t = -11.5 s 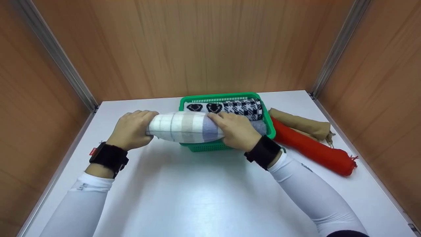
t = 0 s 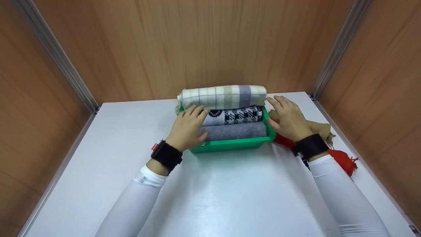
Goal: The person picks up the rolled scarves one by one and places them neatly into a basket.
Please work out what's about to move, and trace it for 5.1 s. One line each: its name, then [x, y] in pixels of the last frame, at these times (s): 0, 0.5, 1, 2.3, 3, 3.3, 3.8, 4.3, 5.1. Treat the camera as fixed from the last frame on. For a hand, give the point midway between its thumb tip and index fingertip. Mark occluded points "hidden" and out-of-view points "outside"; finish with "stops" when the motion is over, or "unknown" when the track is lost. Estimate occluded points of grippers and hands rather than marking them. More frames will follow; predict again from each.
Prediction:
left hand: [206, 121] [211, 128] [218, 133] [228, 140] [236, 144] [243, 146] [254, 151] [264, 161] [276, 166]
right hand: [265, 109] [272, 117] [280, 125] [305, 145] [308, 150] [309, 150] [311, 151] [312, 153] [310, 158]

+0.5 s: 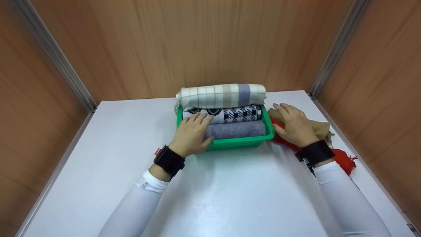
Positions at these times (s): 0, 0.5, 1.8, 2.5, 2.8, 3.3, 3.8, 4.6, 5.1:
red rolled scarf: [310, 148] [310, 148] [310, 148] [307, 147] [308, 147] [308, 149] [308, 151] [305, 154] [303, 157]
left hand: [210, 127] [217, 132] [227, 139] [235, 143] [242, 145] [253, 150] [263, 160] [275, 165] [280, 163]
right hand: [271, 115] [279, 124] [304, 144] [307, 149] [308, 149] [310, 150] [311, 152] [309, 157] [308, 160]

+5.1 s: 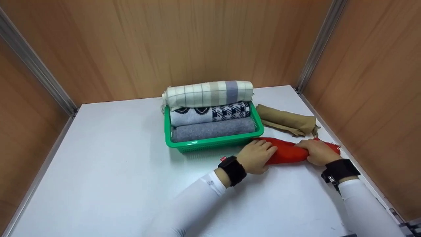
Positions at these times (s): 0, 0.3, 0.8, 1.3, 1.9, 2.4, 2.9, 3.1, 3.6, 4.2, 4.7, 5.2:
red rolled scarf: [292, 152] [292, 152] [291, 154] [291, 154] [290, 155] [290, 154] [287, 151] [288, 151] [290, 150] [290, 147] [288, 144] [283, 141]
left hand: [270, 159] [271, 156] [268, 158] [268, 157] [265, 161] [267, 158] [264, 157] [264, 157] [266, 158] [266, 154] [264, 153] [258, 150]
right hand: [297, 154] [297, 153] [298, 155] [301, 156] [303, 154] [302, 153] [299, 147] [298, 145] [299, 144] [299, 143] [299, 139] [294, 136]

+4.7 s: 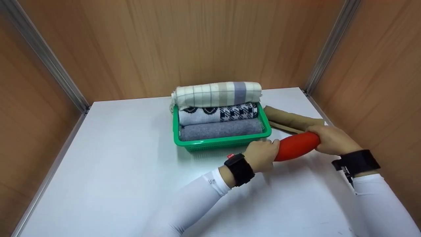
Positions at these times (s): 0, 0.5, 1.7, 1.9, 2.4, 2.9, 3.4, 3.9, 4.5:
red rolled scarf: [296, 146] [291, 142] [278, 137] [276, 136] [270, 135] [264, 134] [259, 133] [252, 131] [242, 128]
left hand: [271, 154] [265, 151] [251, 143] [249, 142] [242, 141] [237, 141] [231, 139] [223, 137] [214, 132]
right hand: [307, 142] [302, 138] [293, 132] [292, 131] [284, 130] [282, 131] [276, 130] [270, 128] [260, 127]

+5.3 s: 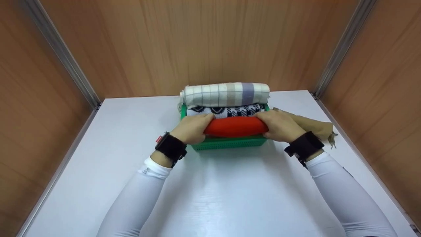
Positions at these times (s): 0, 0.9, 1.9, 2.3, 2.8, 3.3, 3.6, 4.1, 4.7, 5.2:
left hand: [206, 128] [198, 130] [207, 126] [205, 128] [205, 127] [205, 127] [205, 126] [210, 124] [219, 128] [224, 135]
right hand: [254, 127] [251, 125] [247, 123] [247, 124] [247, 124] [253, 119] [267, 113] [285, 110] [297, 112] [300, 117]

